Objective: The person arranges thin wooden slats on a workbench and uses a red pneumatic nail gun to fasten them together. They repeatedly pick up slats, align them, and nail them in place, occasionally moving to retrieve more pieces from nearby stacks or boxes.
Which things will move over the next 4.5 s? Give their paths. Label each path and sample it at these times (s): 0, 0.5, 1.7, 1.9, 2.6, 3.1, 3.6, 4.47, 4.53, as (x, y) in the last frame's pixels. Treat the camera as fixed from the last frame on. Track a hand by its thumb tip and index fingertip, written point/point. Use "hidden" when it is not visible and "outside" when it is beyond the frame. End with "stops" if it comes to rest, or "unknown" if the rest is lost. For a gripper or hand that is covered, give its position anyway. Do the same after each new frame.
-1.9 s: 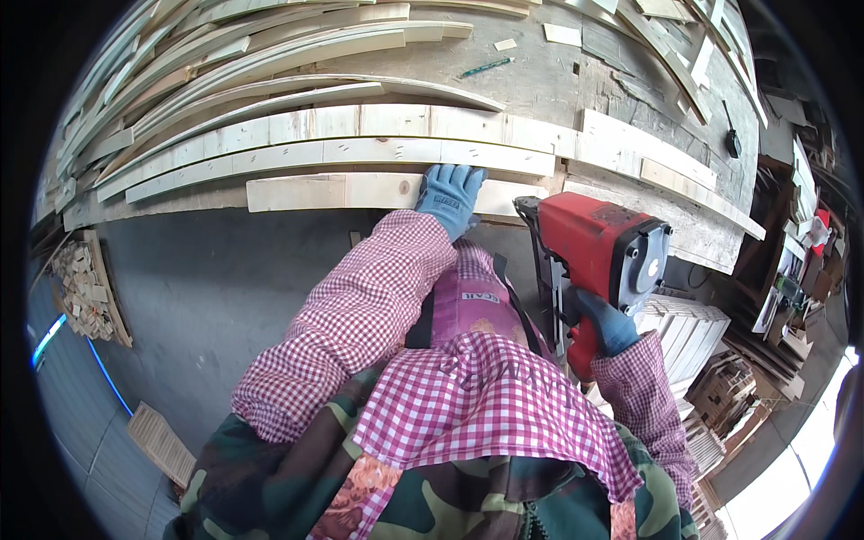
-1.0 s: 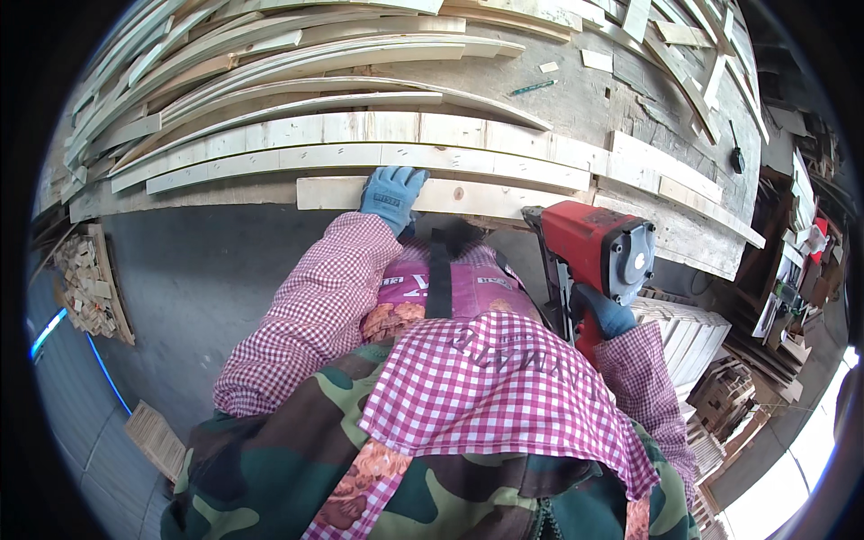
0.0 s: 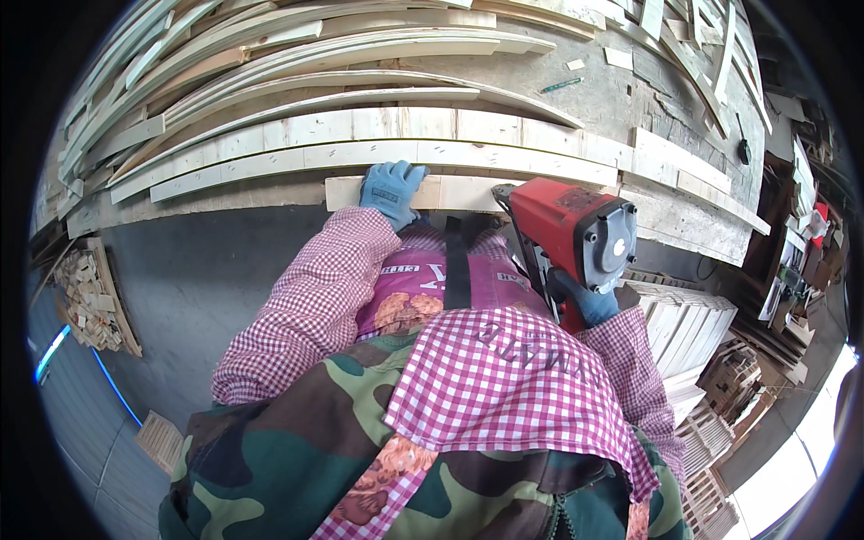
red pneumatic nail gun: (567, 232) (570, 233) (561, 237) (551, 232) (590, 262) (581, 293) (528, 218) stops
short stack of wooden slats: (473, 193) (474, 191) (465, 189) (459, 185) (472, 188) (477, 185) (447, 182) stops
left hand: (414, 216)/(422, 171) (421, 214)/(424, 170) (385, 214)/(386, 165) (377, 211)/(378, 167) (384, 209)/(388, 167) (385, 204)/(402, 166) (390, 199)/(404, 165) stops
right hand: (551, 272)/(562, 249) (553, 278)/(558, 260) (548, 286)/(551, 254) (543, 276)/(545, 246) (566, 307)/(588, 276) (551, 330)/(571, 300) (515, 270)/(516, 233) stops

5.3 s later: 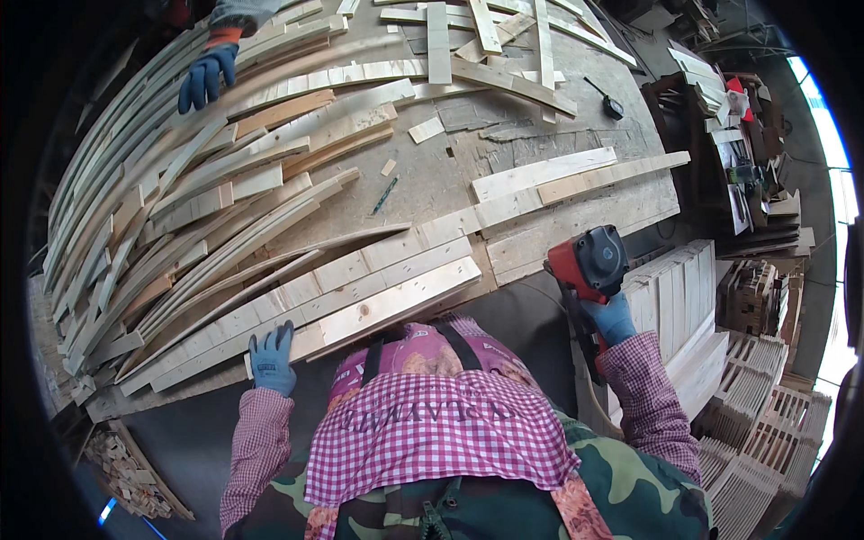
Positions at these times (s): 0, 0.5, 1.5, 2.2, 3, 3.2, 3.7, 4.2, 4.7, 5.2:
red pneumatic nail gun: (583, 270) (575, 204) (506, 248) (526, 226) (541, 224) stops
short stack of wooden slats: (367, 315) (378, 334) (318, 214) (373, 181) (401, 202) (387, 217) (392, 219) (386, 232) (384, 232) (421, 196)
long thin pale slat: (544, 47) (544, 47) (544, 47) (544, 47) (544, 47) (544, 47) (544, 47) (540, 24) (579, 36) (389, 74)
left hand: (285, 365)/(287, 326) (299, 420)/(292, 388) (222, 369)/(193, 315) (254, 301)/(244, 232) (299, 292)/(288, 233) (297, 315)/(282, 264) (306, 316)/(291, 275) (313, 348)/(284, 310) (316, 332)/(288, 299) (319, 329)/(291, 301)
right hand: (580, 298)/(584, 287) (565, 235)/(588, 217) (499, 295)/(507, 256) (530, 261)/(523, 233) (565, 178)/(587, 161) (557, 121)/(577, 122) (503, 114)/(502, 123) (511, 105)/(522, 102) (575, 102)/(578, 103) (273, 296)/(242, 282)

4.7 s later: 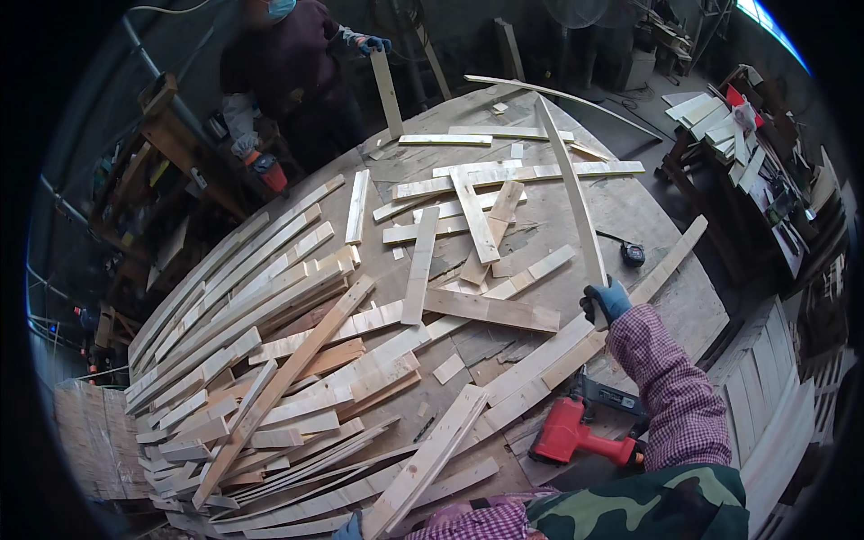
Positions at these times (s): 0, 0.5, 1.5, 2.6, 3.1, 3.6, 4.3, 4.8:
short stack of wooden slats: (429, 456) (459, 424) (558, 294) (597, 229) (594, 227) (605, 258) (690, 327) (685, 319)
long thin pale slat: (574, 189) (391, 344) (412, 313) stops
left hand: (377, 532)/(353, 511) (379, 531)/(356, 512) (373, 440)/(366, 408) (398, 497)/(395, 478) (401, 497)/(396, 480) (410, 494)/(406, 474) (416, 499)/(411, 481) (416, 508)/(411, 491)
right hand: (585, 288)/(591, 282) outside/(309, 526) (607, 397)/(603, 392) (607, 290)/(618, 284) (607, 291)/(611, 294) (623, 324)/(612, 333) (648, 355)/(642, 356) (644, 344)/(636, 347)

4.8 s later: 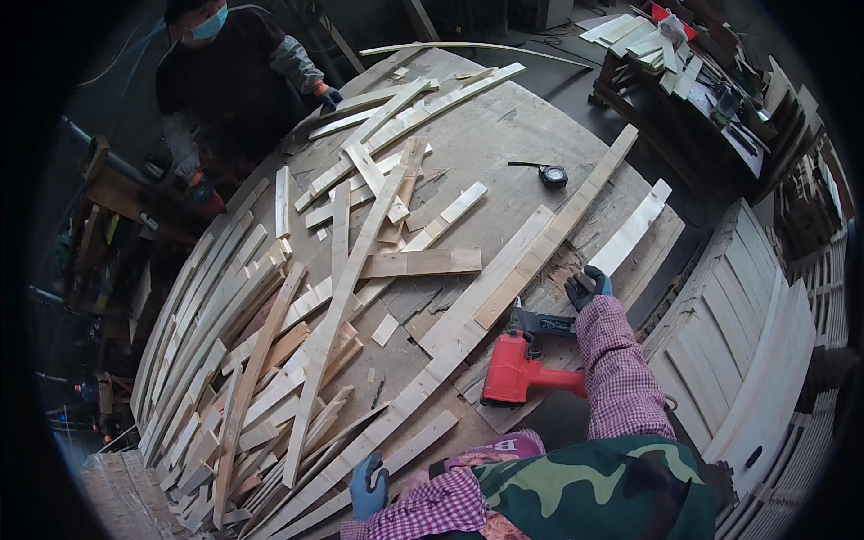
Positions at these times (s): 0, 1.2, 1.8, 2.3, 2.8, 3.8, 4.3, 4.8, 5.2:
short stack of wooden slats: (629, 232) (692, 349) (733, 420) hidden hidden hidden hidden hidden hidden
long stapled wooden strip: (391, 463) (391, 463) (391, 463) (391, 463) (391, 463) (355, 491) (335, 512) (325, 500) (322, 497)
very long jointed wooden strip: (435, 374) (435, 374) (435, 374) (435, 374) (435, 374) (435, 374) (368, 449) (325, 474) (322, 474)
left hand: (385, 475)/(376, 459) (372, 464)/(374, 448) (398, 491)/(399, 475) (396, 519)/(390, 504) (412, 533)/(400, 522) (359, 520)/(354, 520) (315, 522)/(315, 525) (302, 521)/(299, 519) (297, 517)/(294, 513)
right hand: (590, 267)/(583, 271) (647, 397)/(634, 391) (629, 433)/(624, 432) (555, 416)/(556, 400) (524, 375)/(518, 356) (485, 410)/(466, 386) (408, 447)/(389, 423) (359, 450)/(341, 428) (344, 443)/(328, 424)

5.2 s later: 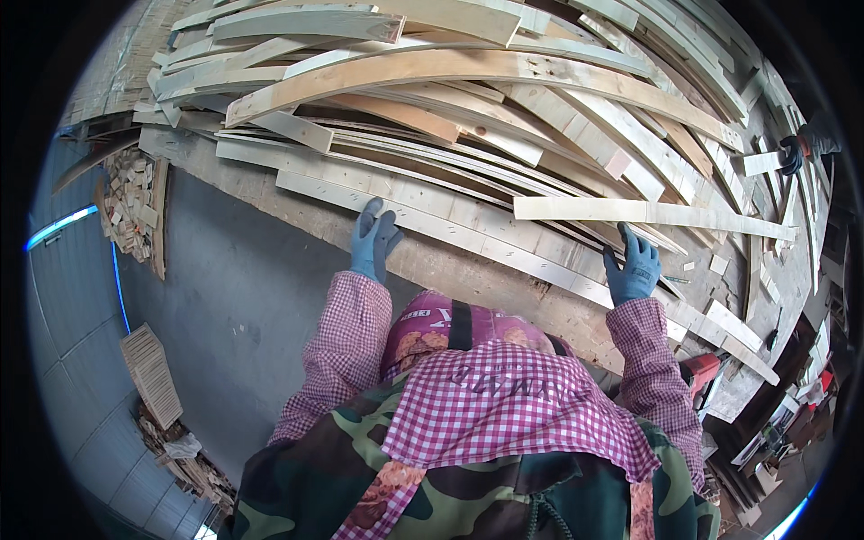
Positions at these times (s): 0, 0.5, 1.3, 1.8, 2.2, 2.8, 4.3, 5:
long stapled wooden strip: (486, 247) (462, 244) stops
very long jointed wooden strip: (564, 252) (593, 272) stops
bundle of curved thin slats: (459, 163) (459, 163) (470, 188) (462, 182) (432, 185) (525, 213) (484, 217) (410, 220)
left hand: (391, 217)/(380, 202) (457, 204)/(466, 155) (469, 204)/(470, 177) (462, 203)/(468, 168) (358, 184)/(389, 182) (550, 220)/(567, 219) (509, 381)/(540, 295) (352, 287)/(425, 213)
right hand: (606, 253)/(622, 224) (600, 230)/(604, 191) (591, 241)/(612, 207) (604, 261)/(619, 230) (616, 303)/(636, 268) (727, 403)/(754, 375) (575, 432)/(591, 375) (564, 424)/(588, 379)

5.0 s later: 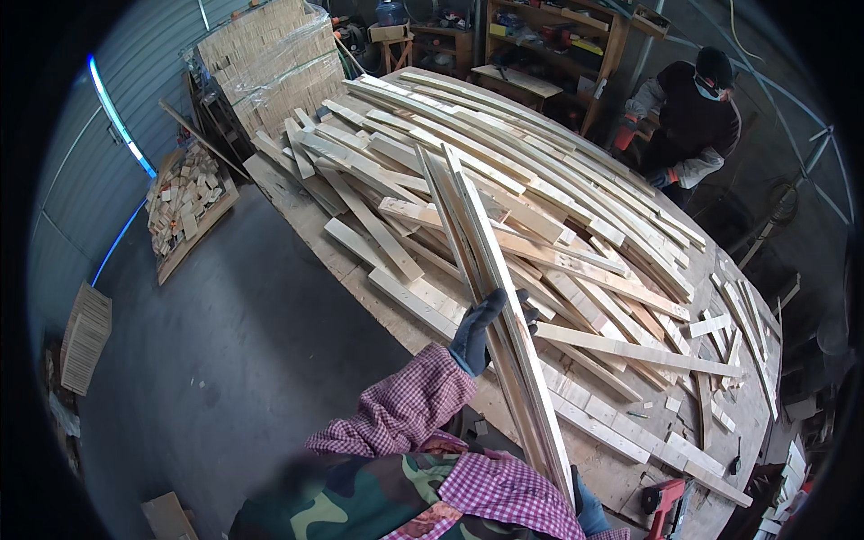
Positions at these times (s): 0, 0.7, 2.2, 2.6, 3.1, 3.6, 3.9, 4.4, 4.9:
bundle of curved thin slats: (497, 304) (505, 309) (519, 308) (512, 312) (507, 320) (498, 321) (490, 309) (460, 273) (429, 312)
left hand: (497, 290)/(517, 292) (519, 301)/(527, 303) (543, 315)/(543, 316) (537, 318)/(542, 317) (530, 323)/(530, 320) (527, 327)/(524, 325) (533, 329)/(527, 317) (548, 356)/(536, 314) (499, 325)/(502, 252)
right hand: (550, 515)/(571, 477) (576, 515)/(586, 476) (561, 494)/(581, 459) (561, 490)/(581, 453) (542, 496)/(562, 454) (537, 488)/(550, 455) (534, 480)/(547, 445) (512, 457)/(537, 415) (470, 444)/(492, 402)

